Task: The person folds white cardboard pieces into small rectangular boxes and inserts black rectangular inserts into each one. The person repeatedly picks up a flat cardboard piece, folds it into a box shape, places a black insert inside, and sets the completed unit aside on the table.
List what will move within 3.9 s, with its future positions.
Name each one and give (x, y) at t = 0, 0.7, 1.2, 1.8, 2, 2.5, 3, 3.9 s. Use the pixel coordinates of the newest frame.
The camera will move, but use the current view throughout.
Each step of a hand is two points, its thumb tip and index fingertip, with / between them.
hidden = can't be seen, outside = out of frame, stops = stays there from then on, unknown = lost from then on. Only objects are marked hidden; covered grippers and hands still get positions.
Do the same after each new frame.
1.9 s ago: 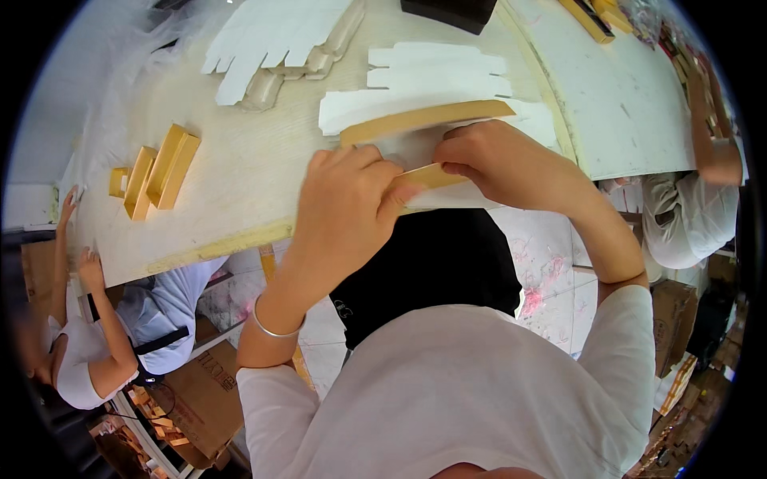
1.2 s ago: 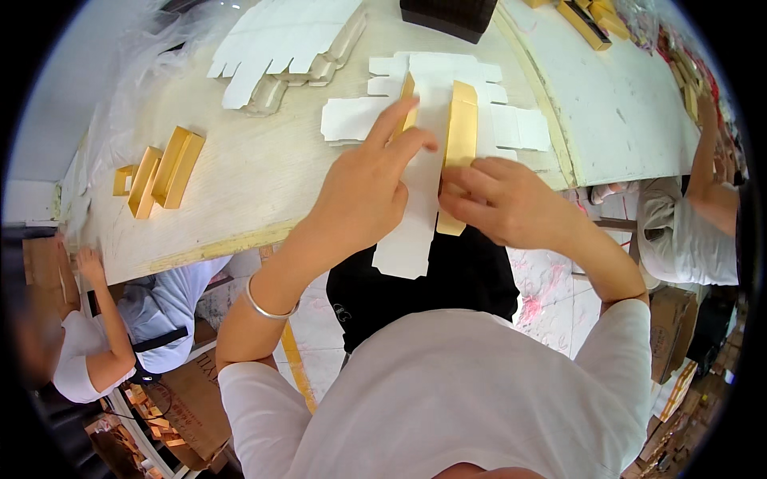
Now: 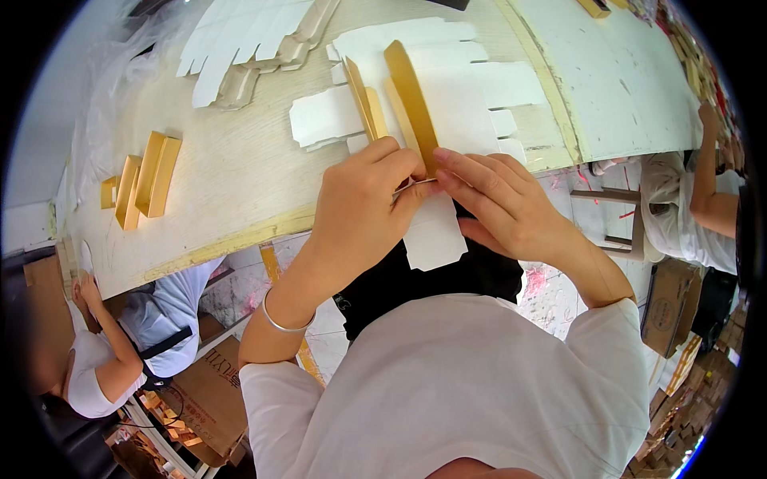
gold and white cardboard box: (407, 150) (392, 124) (397, 119) (415, 108) (407, 133) (401, 127) (390, 126) (394, 117)
left hand: (429, 185)/(418, 171) (420, 175)/(402, 148) (421, 193)/(403, 192) (390, 183)/(397, 123) (419, 209)/(423, 172) (421, 195)/(409, 186) (416, 192)/(413, 181) (417, 185)/(397, 164)
right hand: (466, 205)/(441, 182) (430, 185)/(424, 163) (428, 193)/(441, 182) (481, 154)/(479, 145) (475, 192)/(454, 171) (449, 184)/(454, 166) (477, 214)/(445, 192) (431, 183)/(426, 158)

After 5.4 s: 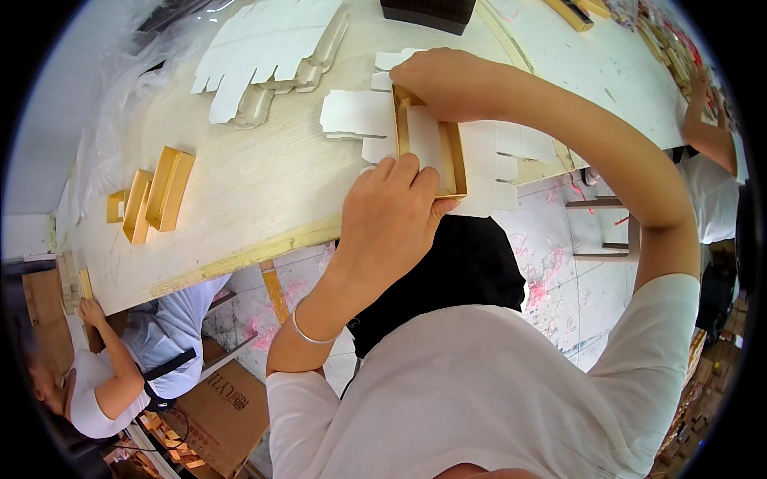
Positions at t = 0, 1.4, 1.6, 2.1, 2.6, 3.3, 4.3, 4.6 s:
gold and white cardboard box: (429, 141) (423, 140) (431, 146) (447, 151) (443, 148) (438, 158) hidden hidden
black plastic insert tray: hidden outside (481, 82) (448, 141) (442, 139) (438, 150) hidden hidden
gold and white cardboard box: (470, 138) (470, 138) (470, 138) (470, 138) (470, 138) (470, 138) (470, 138) (429, 136)
left hand: (450, 199)/(424, 198) (400, 185)/(361, 109) (408, 187)/(370, 97) (417, 189)/(403, 111) (413, 192)/(404, 110) (404, 191)/(402, 117) (434, 223)/(409, 174) (437, 216)/(417, 184)
right hand: (431, 102)/(419, 96) outside (544, 34)/(515, 48) (496, 147)/(469, 88) (516, 162)/(471, 127) (499, 199)/(460, 150) (496, 226)/(477, 161) (502, 204)/(489, 175)

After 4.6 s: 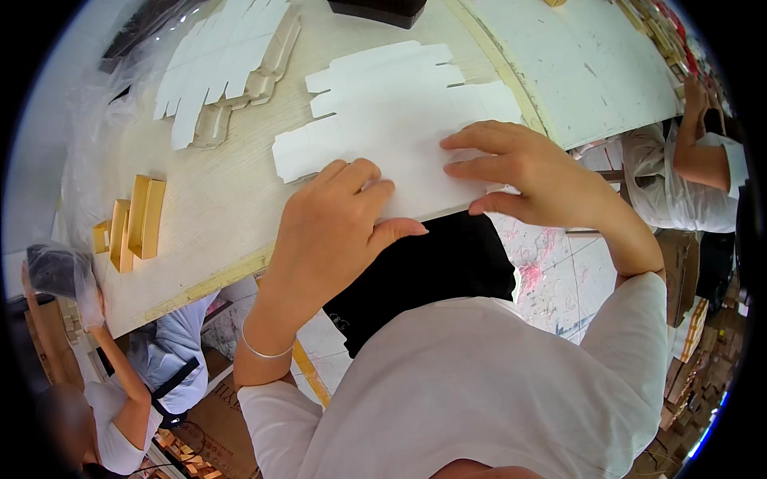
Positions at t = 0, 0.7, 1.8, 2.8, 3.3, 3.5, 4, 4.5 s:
gold and white cardboard box: (395, 134) (398, 131) (374, 104) (424, 186) (399, 168) (392, 181) (405, 191) (402, 186)
left hand: (407, 221)/(383, 189) (397, 183)/(388, 156) (371, 126)/(337, 75) (418, 252)/(416, 232) (355, 148)/(339, 115) (346, 165)/(358, 129) (384, 244)/(405, 216) (426, 230)/(423, 220)
right hand: (478, 201)/(460, 172) (458, 168)/(446, 143) (440, 226)/(416, 150) (467, 228)/(459, 207) (446, 172)/(432, 171) (441, 203)/(431, 202) (457, 236)/(442, 218) (445, 233)/(447, 214)

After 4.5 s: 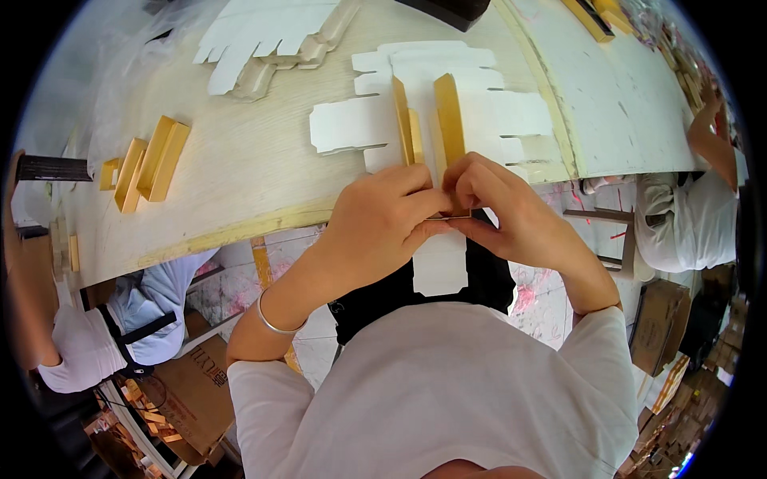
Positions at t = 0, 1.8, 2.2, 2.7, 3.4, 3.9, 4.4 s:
gold and white cardboard box: (431, 168) (442, 149) (412, 161) (408, 159) (403, 158) (397, 150) (394, 151)
left hand: (441, 220)/(441, 209) (411, 220)/(411, 201) (384, 196)/(386, 167) (400, 234)/(396, 210) (430, 237)/(422, 193) (419, 207)/(395, 174) (424, 238)/(391, 212)
right hand: (459, 227)/(465, 207) (494, 180)/(488, 158) (508, 162)/(471, 139) (454, 220)/(456, 197) (460, 220)/(442, 201) (426, 218)/(426, 196) (456, 214)/(436, 201)

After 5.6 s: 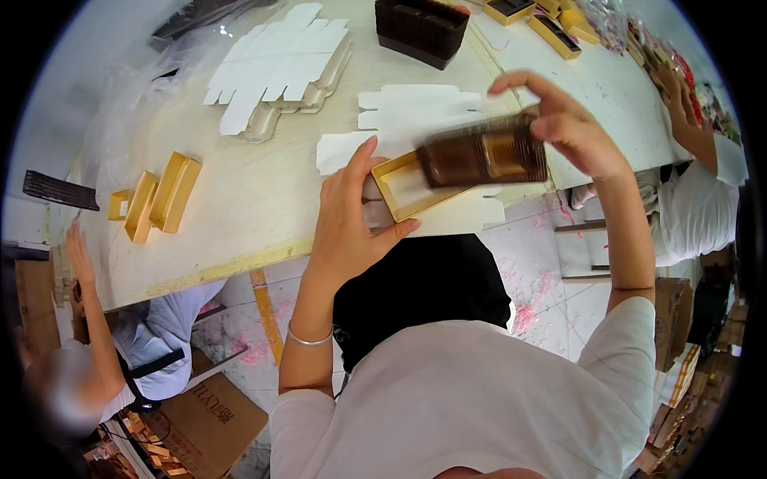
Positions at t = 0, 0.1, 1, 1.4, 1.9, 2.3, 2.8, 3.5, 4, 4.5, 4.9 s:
gold and white cardboard box: (419, 182) (421, 184) (425, 188) (418, 191) (464, 110) outside outside hidden hidden hidden hidden
black plastic insert tray: (482, 152) (485, 164) (424, 179) (420, 183) (466, 105) outside outside hidden hidden hidden hidden
gold and white cardboard box: (413, 126) (413, 126) (413, 126) (413, 126) (413, 126) (413, 126) (430, 157) (426, 170) (428, 156) (424, 191) (428, 196)
left hand: (418, 223)/(373, 141) (419, 223)/(377, 141) (401, 217)/(382, 145) (393, 213)/(376, 144) (397, 239)/(365, 155) (407, 245)/(396, 199) (402, 229)/(397, 201) (416, 210)/(413, 191) (421, 169)/(408, 159) (396, 178)/(392, 134) (410, 169)/(433, 149)
right hand: (532, 113)/(500, 92) (526, 133)/(494, 118) (490, 182)/(461, 158) (461, 235)/(443, 170) (516, 132)/(510, 83) (470, 188)/(464, 136) (470, 221)/(479, 212) (480, 216)/(474, 193) (467, 165)/(462, 166) (475, 280)/(467, 239) (453, 219)/(448, 192)

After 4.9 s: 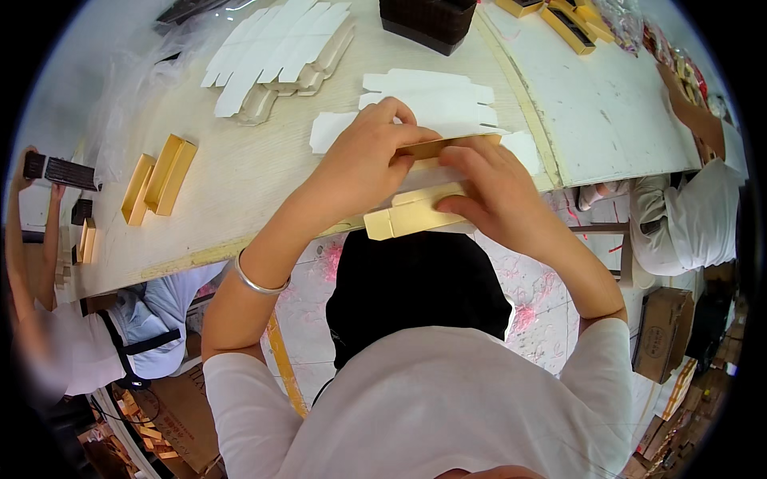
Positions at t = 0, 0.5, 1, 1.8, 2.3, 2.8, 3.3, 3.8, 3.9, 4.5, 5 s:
gold and white cardboard box: (425, 186) (426, 197) (403, 193) (419, 187) (415, 178) (412, 160) (411, 154) (422, 155) (425, 156) (413, 167) (413, 184)
left hand: (407, 156)/(432, 136) (401, 169)/(425, 147) (382, 165)/(408, 142) (407, 250)/(413, 204) (430, 218)/(418, 207) (419, 220)/(405, 173) (420, 213)/(409, 210) (430, 228)/(407, 209) (430, 226)/(403, 206) (391, 226)/(383, 211) (368, 206)/(388, 158)
right hand: (449, 210)/(444, 182) (443, 247)/(434, 229) (446, 203)/(431, 202) (442, 225)/(457, 208) (464, 241)/(440, 206) (441, 211)/(437, 192) (439, 219)/(430, 211) (447, 230)/(427, 212) (449, 234)/(424, 208) (461, 183)/(459, 169) (488, 186)/(463, 164)

